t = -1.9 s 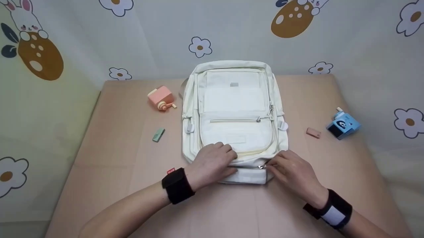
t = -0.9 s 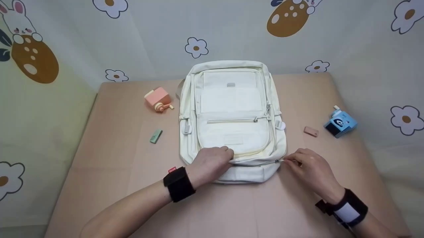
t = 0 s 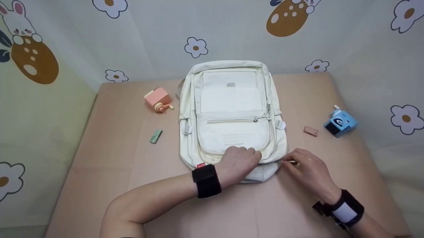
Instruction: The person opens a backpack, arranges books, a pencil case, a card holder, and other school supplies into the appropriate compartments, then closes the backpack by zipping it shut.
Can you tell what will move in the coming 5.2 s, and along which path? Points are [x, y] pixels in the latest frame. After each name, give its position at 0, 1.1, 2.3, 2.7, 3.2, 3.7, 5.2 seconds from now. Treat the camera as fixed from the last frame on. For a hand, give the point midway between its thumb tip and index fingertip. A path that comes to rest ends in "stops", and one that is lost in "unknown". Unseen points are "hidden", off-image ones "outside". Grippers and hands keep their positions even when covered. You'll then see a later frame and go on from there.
left hand: [250, 163] [258, 167] [268, 160] [268, 161] [268, 161] [268, 162] [260, 120]
right hand: [281, 165] [289, 151] [285, 126] [281, 118] [285, 114] [286, 113] [267, 111]

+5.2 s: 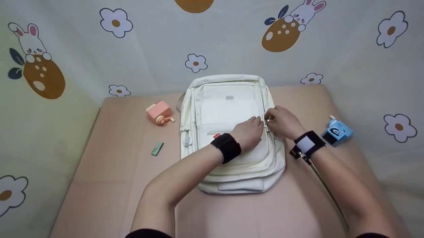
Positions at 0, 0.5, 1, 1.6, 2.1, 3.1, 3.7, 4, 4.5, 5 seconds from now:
left hand: [259, 131] [259, 130] [257, 130] [264, 138] [264, 162] [261, 166] [258, 169] [243, 169] stops
right hand: [265, 122] [267, 119] [270, 123] [273, 129] [272, 128] [274, 138] [273, 141] [271, 142] [278, 145] [276, 158]

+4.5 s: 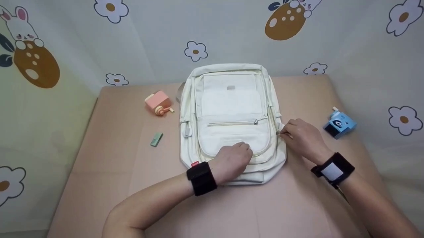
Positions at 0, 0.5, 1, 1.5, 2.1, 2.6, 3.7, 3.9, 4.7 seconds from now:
left hand: [242, 160] [242, 160] [233, 162] [226, 159] [226, 159] [212, 164] [208, 163] [201, 159] [199, 157]
right hand: [279, 137] [277, 150] [277, 148] [281, 150] [268, 167] [271, 165] [245, 168] [246, 168] [223, 171]

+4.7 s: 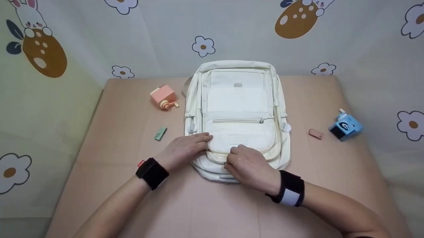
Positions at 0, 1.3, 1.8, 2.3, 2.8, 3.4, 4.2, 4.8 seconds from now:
left hand: [203, 153] [203, 154] [220, 171] [217, 167] [203, 163] [203, 164] [196, 152] [192, 145]
right hand: [227, 168] [256, 163] [256, 162] [255, 163] [255, 163] [232, 166] [233, 163] [228, 165]

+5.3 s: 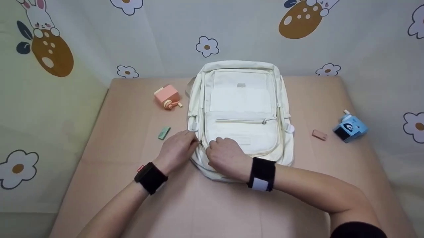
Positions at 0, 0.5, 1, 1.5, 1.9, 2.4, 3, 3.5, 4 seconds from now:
left hand: [194, 144] [194, 141] [195, 121] [195, 111] [196, 113] [204, 122] [214, 140] [215, 124] [216, 110]
right hand: [211, 159] [213, 156] [212, 157] [214, 158] [232, 162] [254, 163] [259, 145] [263, 122] [287, 114]

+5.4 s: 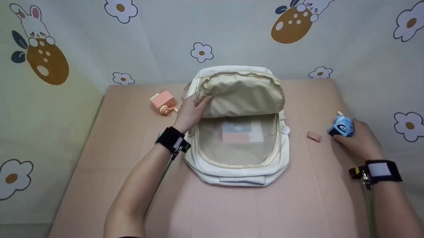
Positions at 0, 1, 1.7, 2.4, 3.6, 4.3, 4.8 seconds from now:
blue crank pencil sharpener: [341, 127] [330, 112] [235, 136] [219, 129] [224, 124] stops
right hand: [339, 130] [328, 117] [234, 138] [216, 132] [229, 121] [271, 98] [266, 101]

